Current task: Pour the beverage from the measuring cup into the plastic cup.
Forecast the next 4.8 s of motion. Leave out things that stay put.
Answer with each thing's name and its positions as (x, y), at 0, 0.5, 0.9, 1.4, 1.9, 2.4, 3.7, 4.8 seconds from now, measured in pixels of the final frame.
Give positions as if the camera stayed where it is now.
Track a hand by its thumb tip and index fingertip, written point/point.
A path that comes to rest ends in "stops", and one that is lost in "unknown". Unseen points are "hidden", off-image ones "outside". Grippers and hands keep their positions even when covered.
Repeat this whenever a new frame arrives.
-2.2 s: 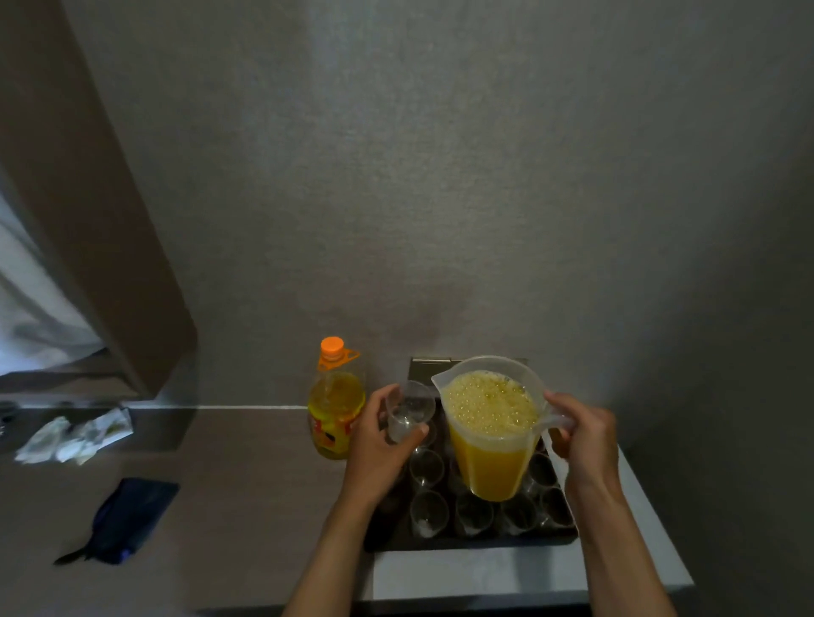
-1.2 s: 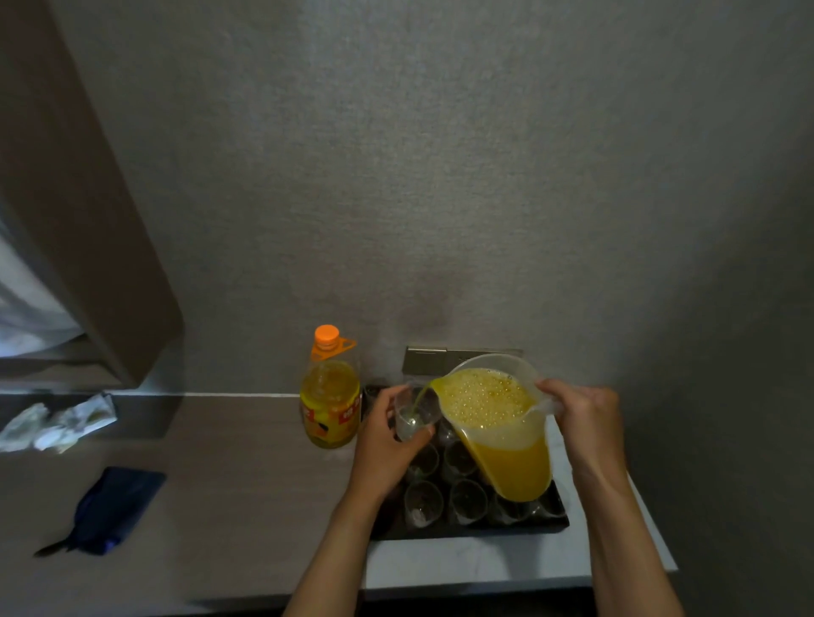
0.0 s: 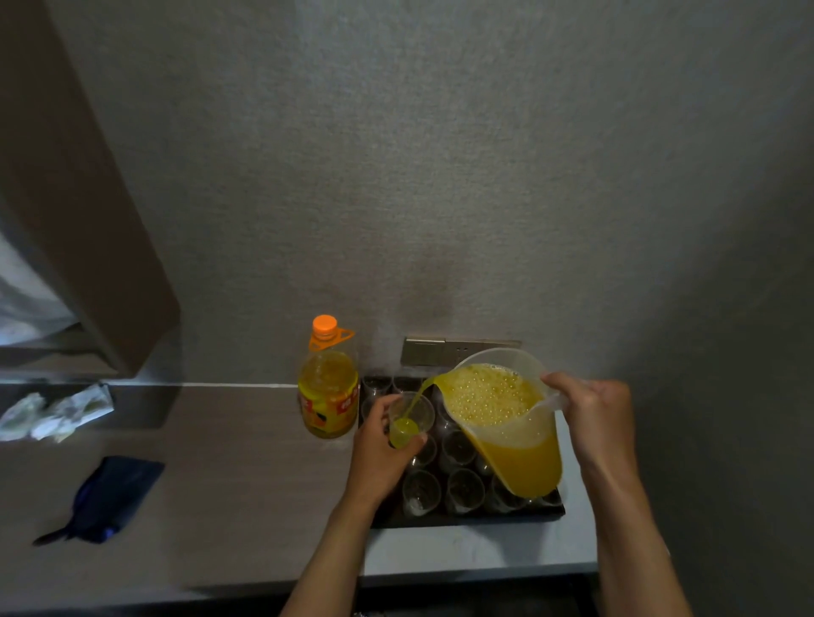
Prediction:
translucent measuring jug with handle: (501, 422) (502, 425) (501, 425) (502, 425) (502, 427) (498, 430) (498, 436) (500, 440)
left hand: (425, 438)/(404, 399) (424, 442)/(405, 402) (423, 441)/(405, 402) (424, 440)/(406, 399) (424, 443)/(405, 404) (424, 444)/(405, 405) (424, 449)/(403, 411) (426, 453)/(407, 417)
right hand: (543, 370)/(550, 410) (541, 372)/(550, 408) (540, 372)/(552, 410) (540, 370)/(549, 413) (539, 372)/(553, 414) (533, 374)/(546, 418) (532, 377)/(539, 421) (533, 382)/(551, 432)

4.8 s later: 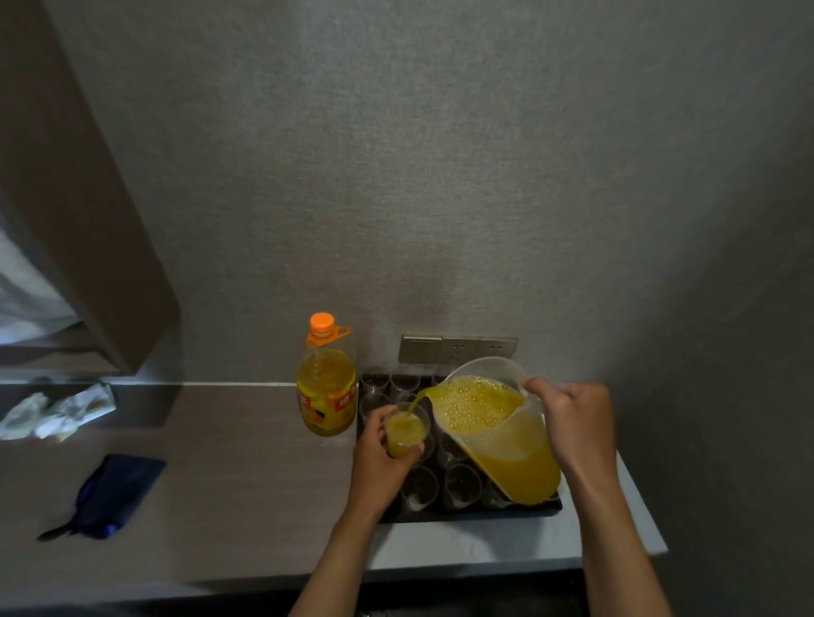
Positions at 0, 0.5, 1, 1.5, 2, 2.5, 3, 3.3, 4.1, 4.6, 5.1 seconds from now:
translucent measuring jug with handle: (492, 431) (492, 434) (492, 434) (480, 422) (479, 414) (488, 412) (498, 410) (499, 413) (519, 422) (535, 424) (528, 419)
small clear plastic cup: (406, 430) (406, 432) (406, 431) (390, 434) (374, 465) (379, 484) (380, 488) (382, 487) hidden hidden hidden
small clear plastic cup: (420, 487) (420, 487) (420, 487) (420, 487) (420, 487) (420, 487) (420, 487) (420, 487) (420, 487) (423, 481) (423, 424)
left hand: (423, 447)/(403, 412) (421, 451)/(401, 415) (422, 451)/(400, 415) (406, 454)/(383, 410) (390, 487)/(367, 449) (389, 513)/(371, 476) (391, 516)/(373, 479) (396, 519)/(377, 474) (438, 516)/(411, 469) (439, 498)/(415, 467) (439, 440)/(410, 407)
right hand: (525, 375)/(542, 422) (526, 379)/(547, 426) (525, 379)/(539, 424) (525, 384)/(519, 415) (527, 382)/(523, 413) (537, 384)/(531, 411) (545, 383)/(546, 412) (544, 386)/(543, 414) (565, 395)/(567, 428) (580, 396)/(585, 429) (579, 383)/(580, 410)

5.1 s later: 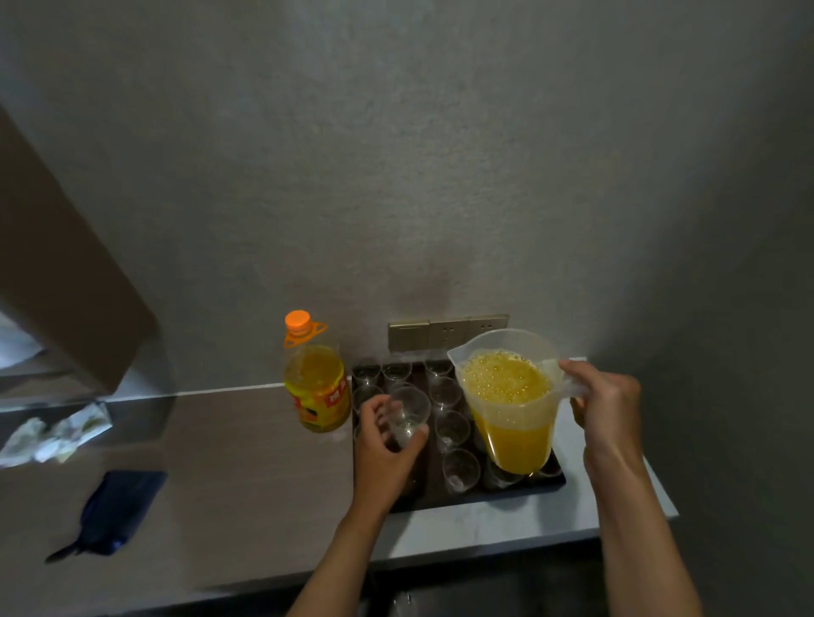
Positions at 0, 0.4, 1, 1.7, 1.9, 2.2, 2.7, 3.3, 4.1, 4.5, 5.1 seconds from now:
translucent measuring jug with handle: (509, 402) (500, 405) (496, 411) (494, 413) (494, 414) (494, 413) (494, 414) (497, 416) (497, 417) (499, 418) (502, 421)
small clear plastic cup: (407, 415) (408, 397) (408, 398) (411, 408) (411, 411) (410, 417) (410, 417) (413, 419) stops
left hand: (425, 430)/(393, 399) (427, 410)/(394, 375) (431, 412)/(397, 375) (434, 424)/(401, 388) (432, 427)/(399, 392) (429, 431)/(397, 398) (430, 433)/(398, 401) (431, 434)/(398, 402) (432, 436)/(400, 404) stops
right hand: (559, 360)/(561, 387) (544, 352)/(546, 376) (523, 352)/(541, 390) (520, 354)/(533, 390) (515, 351)/(529, 386) (519, 353)/(532, 387) (516, 353)/(533, 391) (519, 354)/(539, 397) (519, 358)/(542, 397) (520, 359)/(544, 399) (525, 363)/(550, 407)

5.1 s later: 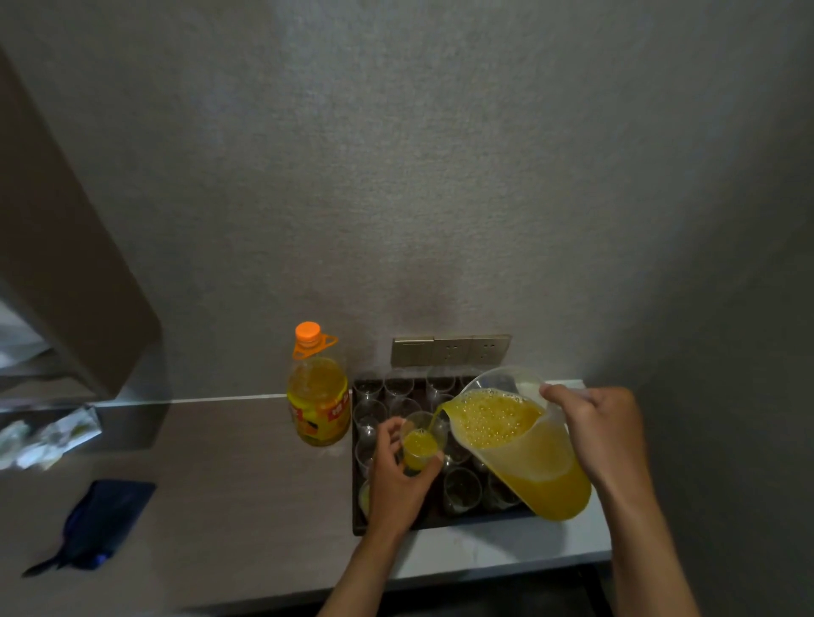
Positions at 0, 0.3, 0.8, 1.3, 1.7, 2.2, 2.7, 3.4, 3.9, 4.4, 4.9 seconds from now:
translucent measuring jug with handle: (518, 441) (520, 445) (519, 446) (517, 447) (518, 449) (517, 454) (513, 454) (512, 456) (511, 457) (508, 456) (509, 436)
right hand: (542, 384)/(564, 429) (543, 387)/(553, 424) (539, 386)/(564, 430) (540, 387)/(559, 429) (539, 387)/(561, 435) (538, 394)/(567, 442) (536, 395)/(565, 443) (531, 396)/(558, 445) (535, 398)/(568, 446) (533, 401)/(550, 447) (556, 396)/(577, 444)

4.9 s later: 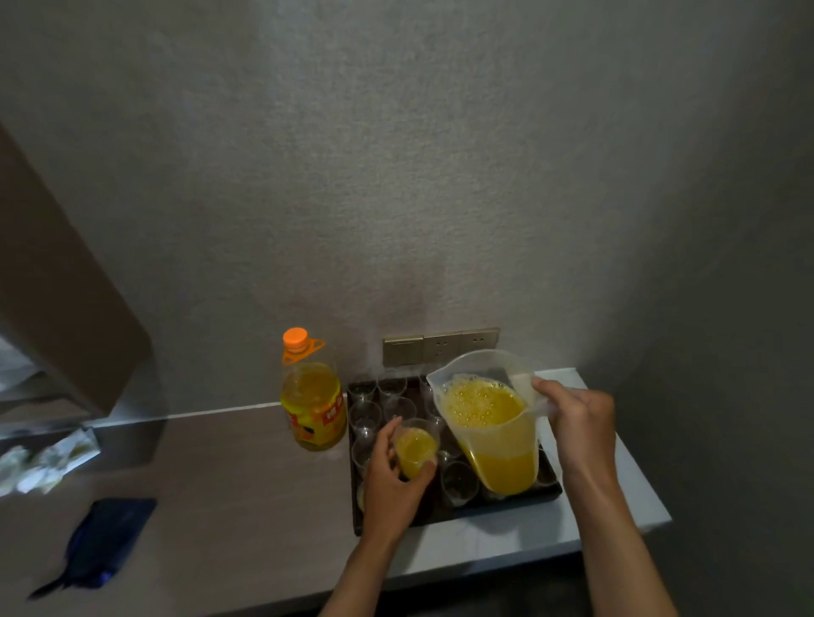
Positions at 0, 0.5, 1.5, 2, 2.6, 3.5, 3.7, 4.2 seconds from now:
translucent measuring jug with handle: (491, 422) (508, 416) (517, 405) (528, 406) (537, 413) (574, 411) (577, 408) (589, 413)
small clear plastic cup: (415, 448) (415, 459) (421, 485) (421, 487) (425, 483) hidden hidden (430, 489)
small clear plastic cup: (459, 482) (459, 482) (459, 482) (459, 482) (459, 482) (465, 479) (468, 473) (468, 451)
left hand: (434, 464)/(402, 419) (434, 480)/(408, 426) (432, 504)/(421, 456) (436, 504)/(417, 459) (437, 511)/(423, 463) (483, 490)/(465, 465) (494, 484)/(466, 455) (490, 469)/(460, 424)
right hand: (535, 380)/(555, 423) (551, 375)/(564, 423) (558, 367)/(571, 410) (569, 370)/(585, 410) (578, 376)/(590, 416) (614, 372)/(618, 412) (616, 369)/(623, 411) (625, 372)/(636, 407)

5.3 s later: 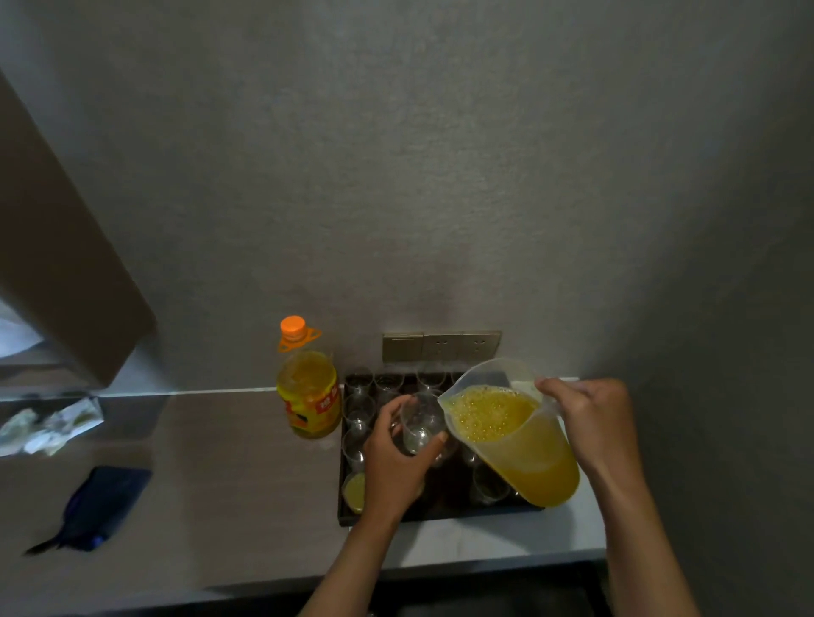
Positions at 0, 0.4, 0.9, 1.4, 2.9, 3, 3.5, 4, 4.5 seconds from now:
translucent measuring jug with handle: (511, 431) (501, 448) (522, 447) (535, 444) (530, 452) (530, 453) (531, 460) stops
small clear plastic cup: (421, 421) (417, 430) (433, 437) (441, 442) (435, 446) (435, 447) (437, 451) stops
left hand: (445, 438)/(415, 398) (442, 446)/(414, 405) (457, 455)/(429, 414) (461, 460)/(434, 419) (456, 465)/(429, 425) (456, 466)/(428, 424) (458, 469)/(431, 428) stops
right hand: (537, 377)/(553, 418) (521, 388)/(540, 431) (538, 385)/(564, 428) (555, 386)/(583, 424) (545, 390)/(583, 434) (545, 392)/(581, 435) (547, 397)/(579, 442) (544, 399)/(570, 445) (546, 400)/(575, 449)

